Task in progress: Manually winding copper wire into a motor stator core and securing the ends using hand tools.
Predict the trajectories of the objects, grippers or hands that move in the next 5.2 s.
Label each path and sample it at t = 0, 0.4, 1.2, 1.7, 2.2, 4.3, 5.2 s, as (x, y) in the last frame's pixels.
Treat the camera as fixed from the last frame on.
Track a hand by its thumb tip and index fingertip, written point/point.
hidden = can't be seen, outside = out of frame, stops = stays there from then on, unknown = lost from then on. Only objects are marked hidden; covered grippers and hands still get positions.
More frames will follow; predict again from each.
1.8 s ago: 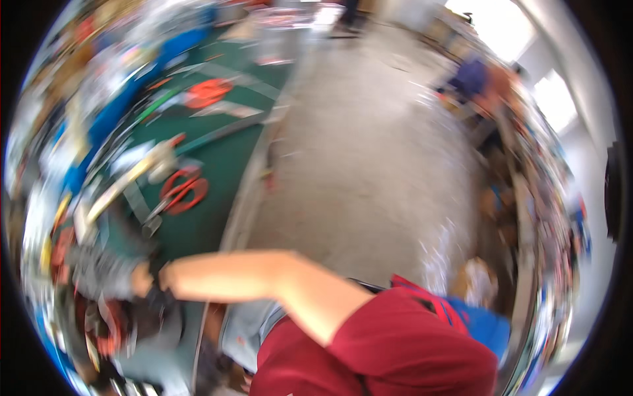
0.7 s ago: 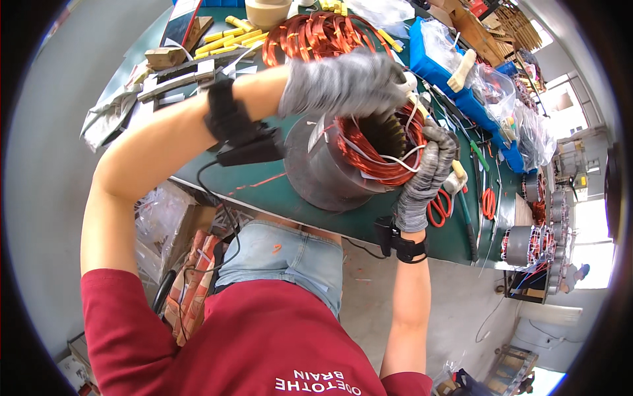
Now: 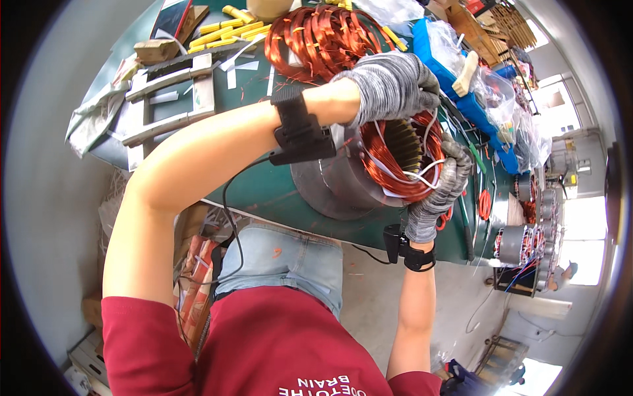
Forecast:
stator core with copper windings: (376, 161) (367, 152) (375, 162) (368, 151) (358, 134) (355, 148) (352, 149)
white mallet with wooden handle: (420, 108) (420, 108) (420, 108) (420, 108) hidden (415, 99) (445, 106)
left hand: (432, 106)/(428, 100) (416, 108)/(427, 97) (408, 145)/(436, 113) (396, 204)/(424, 184) (400, 202)/(426, 187) (391, 101)/(398, 98) (387, 92)/(388, 101)
right hand: (452, 160)/(446, 145) (422, 124)/(429, 120) (420, 180)/(426, 175) (461, 166)/(451, 137) (404, 105)/(397, 80) (431, 143)/(436, 133) (485, 176)/(476, 163)

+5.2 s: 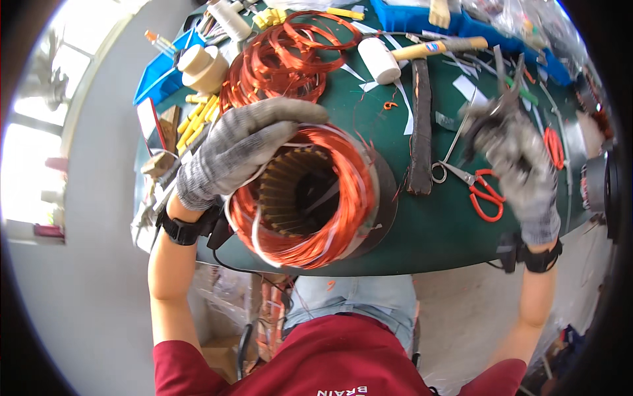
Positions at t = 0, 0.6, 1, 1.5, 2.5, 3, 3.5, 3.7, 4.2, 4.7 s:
stator core with copper windings: (307, 195) (336, 187) (328, 192) (339, 200) (320, 201) (323, 198) (319, 191) stops
long-nose pliers: (497, 107) (390, 202) (405, 206) (429, 174) (460, 133) stops
left hand: (288, 123)/(313, 121) (278, 132)/(304, 121) (290, 124)/(321, 116) (274, 130)/(316, 100) (327, 310)/(329, 291) (280, 114)/(273, 72) (95, 337)/(68, 328) (328, 297)/(319, 266) (332, 334)/(346, 323) (405, 290)/(435, 277)
right hand: (519, 133)/(497, 119) (416, 230)/(427, 211) (430, 244)/(437, 223) (438, 153)/(470, 184) (387, 331)/(379, 308) (382, 89)/(352, 98) unknown

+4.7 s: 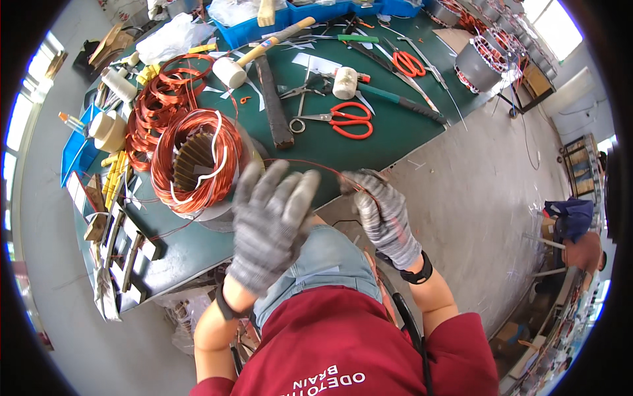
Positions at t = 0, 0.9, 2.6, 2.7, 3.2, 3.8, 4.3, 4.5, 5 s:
left hand: (304, 212)/(312, 181) (360, 189)/(369, 181) (368, 217)/(371, 201) (367, 198)/(367, 162) (358, 123)/(355, 116) (392, 183)/(408, 167) (206, 353)/(197, 337) outside outside
right hand: (361, 192)/(351, 176) (398, 180)/(400, 174) (488, 154)/(482, 151) (479, 172)/(472, 172) (409, 163)/(408, 167) (397, 202)/(401, 209) (332, 247)/(326, 248) (298, 269)/(295, 270) (301, 266)/(300, 270)

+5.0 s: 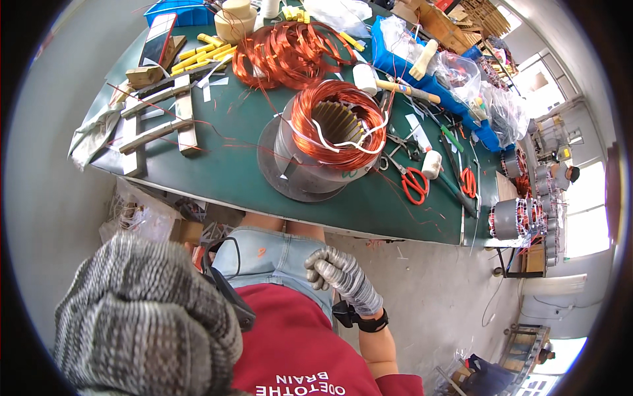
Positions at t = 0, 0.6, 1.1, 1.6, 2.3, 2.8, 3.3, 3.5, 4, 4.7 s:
spool of white thread: (270, 8) (270, 8) (270, 8) (270, 8) (270, 8) (270, 8) (270, 8) (272, 5) outside (277, 22)
thin metal strip: hidden hidden (189, 241) (202, 175) (269, 135) (297, 120) stops
left hand: outside/(438, 342) outside (259, 236)/(272, 193) (230, 185)/(239, 153) (266, 55)/(279, 44) (124, 38)/(127, 35) outside outside outside unknown
right hand: (318, 265)/(309, 268) (338, 284)/(343, 262) (354, 306)/(370, 267) (375, 310)/(398, 289) (374, 215)/(389, 167) (468, 206)/(464, 204) outside outside outside (282, 7)/(283, 9)

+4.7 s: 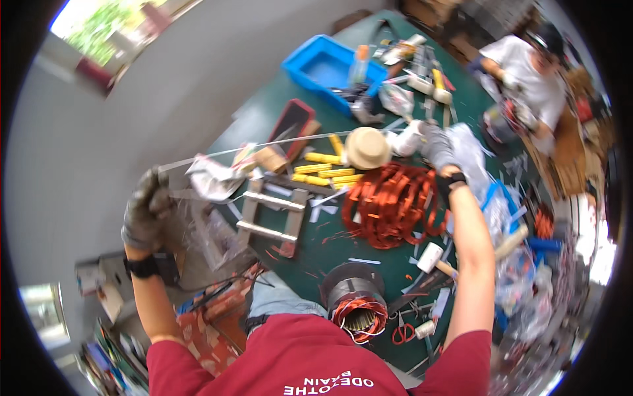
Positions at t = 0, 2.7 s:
spool of white thread: (408, 140) (444, 182)
left hand: (151, 170)/(166, 173) (387, 203)/(386, 208)
right hand: (416, 134)/(418, 133) (431, 344)/(434, 335)

